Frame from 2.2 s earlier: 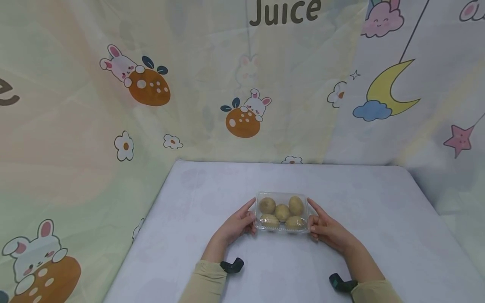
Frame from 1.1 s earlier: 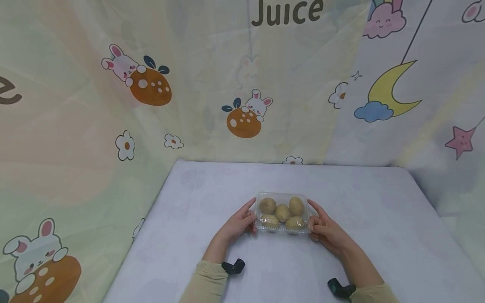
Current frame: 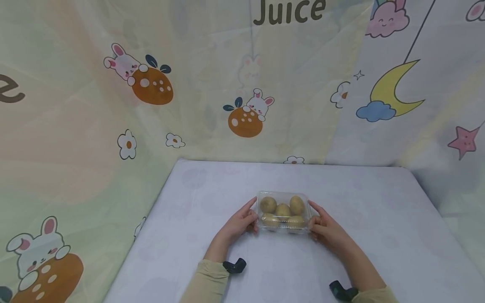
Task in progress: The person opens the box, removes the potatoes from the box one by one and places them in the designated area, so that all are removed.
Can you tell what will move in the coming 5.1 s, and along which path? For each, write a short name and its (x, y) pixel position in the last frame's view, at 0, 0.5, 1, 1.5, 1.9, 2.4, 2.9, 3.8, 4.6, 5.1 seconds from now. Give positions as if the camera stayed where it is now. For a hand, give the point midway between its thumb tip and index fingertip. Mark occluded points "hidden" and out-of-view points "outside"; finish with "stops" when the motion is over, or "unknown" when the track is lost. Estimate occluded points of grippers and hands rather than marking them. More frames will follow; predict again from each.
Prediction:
right hand: (311, 215) (313, 212) (311, 214) (311, 198) (312, 189) (314, 178) (309, 175) (306, 178) (303, 181) (303, 183)

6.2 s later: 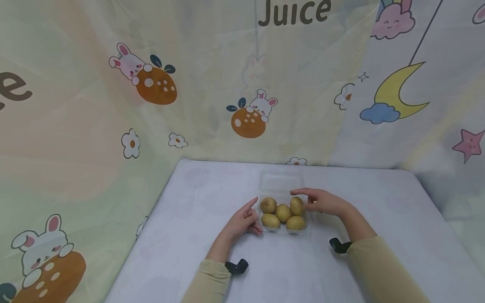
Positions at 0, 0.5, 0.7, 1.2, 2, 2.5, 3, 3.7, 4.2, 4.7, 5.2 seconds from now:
small yellow potato: (297, 206) (298, 207) (298, 207) (298, 208) (298, 208) (299, 208) (299, 207) (298, 206) (299, 205) (318, 198) (321, 204)
right hand: (298, 201) (299, 207) (299, 208) (299, 208) (298, 209) (298, 209) (299, 207) (299, 206) (300, 204) (321, 197) (325, 203)

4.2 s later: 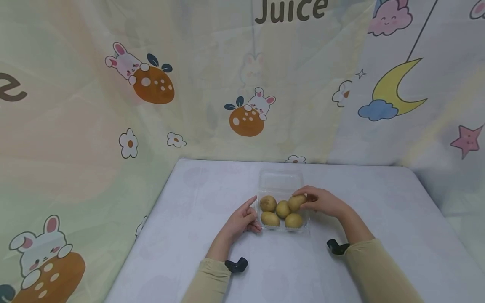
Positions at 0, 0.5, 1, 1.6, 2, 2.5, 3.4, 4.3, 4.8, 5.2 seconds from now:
small yellow potato: (298, 203) (317, 195) (320, 201) (320, 203) (321, 201) (321, 202) (321, 201) (320, 200) hidden hidden
right hand: (299, 202) (319, 194) (324, 200) (324, 200) (323, 201) (323, 201) (324, 201) (320, 191) (296, 200) (291, 202)

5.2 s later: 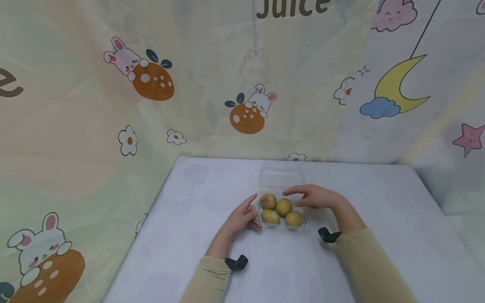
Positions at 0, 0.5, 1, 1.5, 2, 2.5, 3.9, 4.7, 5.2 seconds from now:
small yellow potato: (284, 207) (284, 207) (285, 207) (284, 208) (284, 208) (283, 209) (306, 193) (339, 197) (341, 200)
right hand: (292, 201) (289, 204) (289, 206) (288, 206) (287, 206) (285, 206) (309, 192) (347, 195) (348, 197)

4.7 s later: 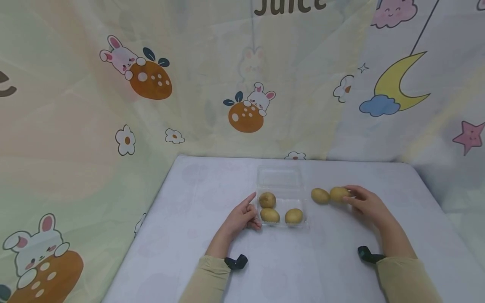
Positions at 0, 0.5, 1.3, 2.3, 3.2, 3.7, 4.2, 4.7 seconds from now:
right hand: (346, 193) (347, 196) (347, 197) (345, 199) (345, 199) (347, 197) (333, 191) (300, 208)

